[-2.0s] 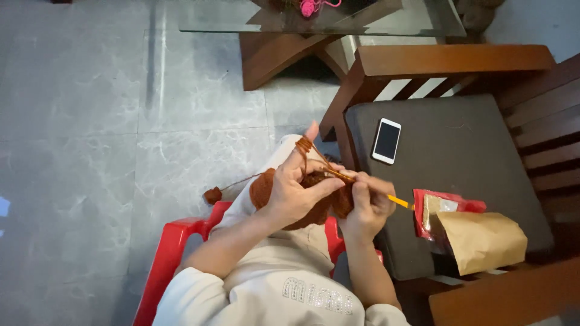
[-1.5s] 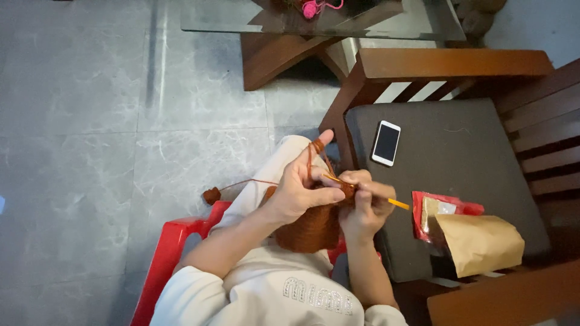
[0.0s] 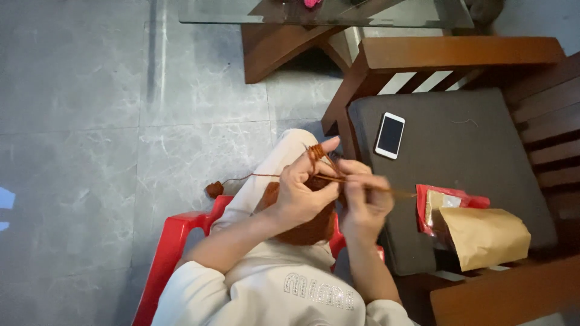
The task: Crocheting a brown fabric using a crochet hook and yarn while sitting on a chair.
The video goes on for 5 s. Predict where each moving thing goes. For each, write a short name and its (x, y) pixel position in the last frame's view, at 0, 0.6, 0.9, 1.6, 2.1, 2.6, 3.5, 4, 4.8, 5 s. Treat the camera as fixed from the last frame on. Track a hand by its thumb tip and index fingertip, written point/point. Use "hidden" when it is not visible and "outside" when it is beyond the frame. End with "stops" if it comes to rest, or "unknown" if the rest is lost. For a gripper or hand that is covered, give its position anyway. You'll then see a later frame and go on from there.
gold crochet hook: (364, 186) (369, 183) (367, 182) (381, 177) (383, 178) (383, 184) (370, 211) (395, 207) (387, 179) (388, 184)
brown crocheted fabric: (304, 216) (319, 213) (308, 217) (301, 217) (289, 218) (289, 215) (309, 231) (305, 225) (305, 219) (310, 219)
left hand: (342, 180)/(339, 144) (349, 212)/(344, 144) (336, 202)/(328, 138) (334, 195)/(341, 158) (326, 198)/(339, 170) (321, 195)/(334, 176) (343, 198)/(336, 151) (339, 195)/(338, 162) (343, 196)/(318, 117) (351, 189)/(349, 163)
right hand: (350, 179)/(351, 183) (372, 178)/(370, 181) (362, 179)/(364, 183) (391, 174)/(380, 174) (382, 176)/(375, 181) (374, 182)/(367, 190) (356, 208)/(358, 200) (390, 206)/(383, 199) (393, 175)/(384, 178) (395, 182)/(384, 184)

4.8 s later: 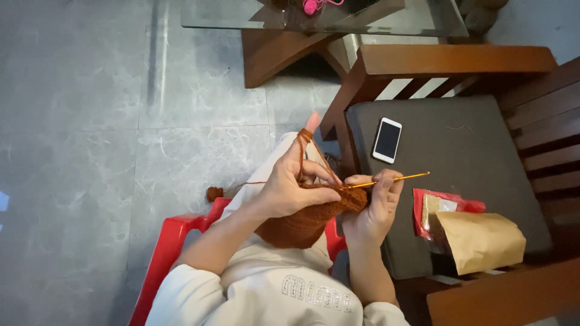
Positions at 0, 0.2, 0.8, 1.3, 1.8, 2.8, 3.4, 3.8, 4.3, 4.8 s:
gold crochet hook: (384, 181) (385, 186) (360, 205) (378, 203) (390, 206) (352, 191) (347, 176) (336, 175) (360, 189) (382, 197)
brown crocheted fabric: (304, 220) (308, 220) (306, 221) (298, 227) (292, 226) (294, 228) (295, 205) (301, 225) (289, 221) (296, 219)
left hand: (341, 198)/(317, 119) (349, 190)/(347, 165) (342, 191)/(309, 123) (338, 205)/(324, 125) (333, 205)/(330, 131) (333, 200)/(331, 132) (325, 188)/(296, 120) (329, 180)/(306, 125) (334, 197)/(322, 125) (329, 190)/(328, 140)
right hand: (390, 177)/(382, 180) (392, 185)/(382, 186) (346, 191)/(348, 193) (379, 205)/(375, 202) (392, 207)/(385, 206) (346, 190)/(350, 190) (339, 172)/(342, 177) (325, 183)/(330, 187) (364, 194)/(358, 190) (391, 200)/(383, 195)

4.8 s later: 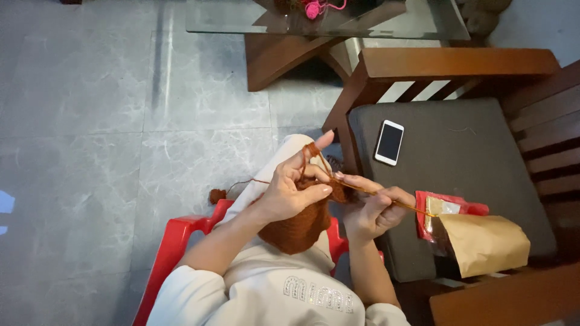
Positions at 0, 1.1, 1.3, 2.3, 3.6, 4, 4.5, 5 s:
gold crochet hook: (382, 197) (382, 205) (381, 204) (378, 184) (345, 198) (363, 198) (378, 189) (375, 194)
brown crocheted fabric: (297, 220) (293, 237) (290, 238) (312, 224) (290, 213) (295, 227) (290, 224) (285, 227)
left hand: (330, 191)/(328, 142) (326, 209)/(352, 168) (321, 214)/(353, 180) (336, 197)/(337, 155) (323, 197)/(300, 123) (335, 206)/(328, 134) (328, 212)/(333, 146) (322, 205)/(331, 147)
right hand: (391, 201)/(383, 196) (388, 210)/(375, 210) (386, 204)/(383, 208) (379, 179)/(378, 186) (337, 199)/(347, 199) (361, 210)/(366, 201) (388, 188)/(381, 189) (377, 192)/(373, 197)

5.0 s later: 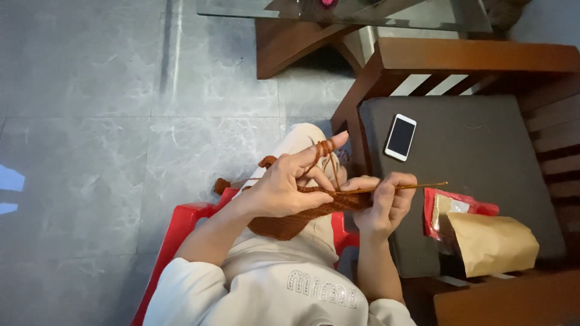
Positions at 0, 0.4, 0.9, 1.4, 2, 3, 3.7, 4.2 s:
gold crochet hook: (390, 188) (371, 218) (380, 215) (391, 200) (369, 199) (359, 181) (394, 204) (394, 197)
brown crocheted fabric: (295, 217) (289, 203) (298, 224) (303, 207) (306, 214) (308, 230) (293, 220) (285, 221)
left hand: (334, 197)/(347, 138) (332, 184)/(336, 130) (342, 199)/(344, 131) (335, 191)/(353, 176) (344, 202)/(359, 155) (356, 193)/(339, 124) (339, 199)/(333, 121) (333, 198)/(346, 136)
right hand: (392, 186)/(387, 192) (361, 209)/(367, 207) (372, 219)/(369, 209) (403, 201)/(393, 201) (355, 197)/(360, 202) (353, 195)/(359, 199) (402, 204)/(396, 207) (399, 194)/(395, 198)

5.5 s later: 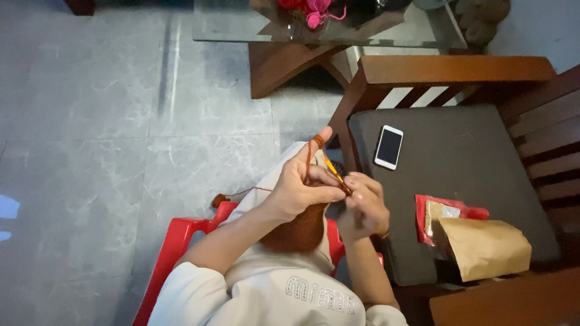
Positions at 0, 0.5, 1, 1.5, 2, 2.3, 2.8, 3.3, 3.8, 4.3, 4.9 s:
gold crochet hook: (351, 193) (383, 201) (385, 193) (361, 186) (377, 179) (364, 190) (388, 185) (379, 182) (385, 194) (352, 213) (382, 200)
brown crocheted fabric: (297, 226) (292, 221) (297, 231) (310, 203) (311, 225) (302, 216) (312, 225) (301, 218) (300, 219) (305, 230) (299, 222)
left hand: (343, 197)/(328, 131) (336, 192)/(329, 131) (327, 206)/(352, 167) (335, 175)/(326, 146) (336, 202)/(336, 150) (336, 199)/(318, 134) (352, 202)/(352, 148) (331, 197)/(339, 160) (331, 195)/(339, 169) (335, 192)/(333, 147) (330, 190)/(338, 157)
right hand: (344, 203)/(351, 197) (393, 208)/(385, 201) (396, 193)/(388, 194) (360, 182)/(361, 189) (381, 174)/(375, 183) (372, 184)/(356, 191) (405, 186)/(404, 185) (391, 176)/(388, 177) (397, 190)/(396, 189) (345, 217)/(354, 219) (398, 204)/(394, 205)

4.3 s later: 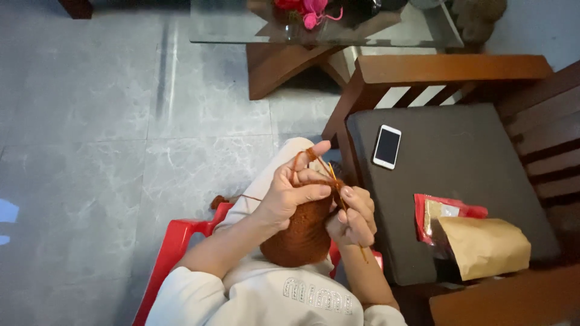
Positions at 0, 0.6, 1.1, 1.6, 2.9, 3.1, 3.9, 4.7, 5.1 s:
gold crochet hook: (348, 214) (378, 200) (359, 194) (341, 188) (373, 188) (364, 188) (393, 179) (371, 189) (346, 188)
brown crocheted fabric: (301, 231) (294, 223) (299, 222) (302, 231) (300, 232) (309, 224) (338, 216) (312, 216) (304, 231)
left hand: (330, 192)/(328, 147) (325, 191)/(333, 157) (338, 195)/(337, 152) (336, 183)/(327, 141) (334, 206)/(352, 182) (333, 188)/(340, 165) (297, 177)/(279, 185) (343, 194)/(321, 132) (344, 196)/(328, 135)
right hand: (340, 217)/(349, 219) (393, 203)/(389, 205) (354, 193)/(358, 196) (331, 194)/(342, 203) (380, 181)/(378, 181) (367, 185)/(376, 188) (390, 172)/(393, 179) (377, 186)/(378, 189) (335, 201)/(346, 199)

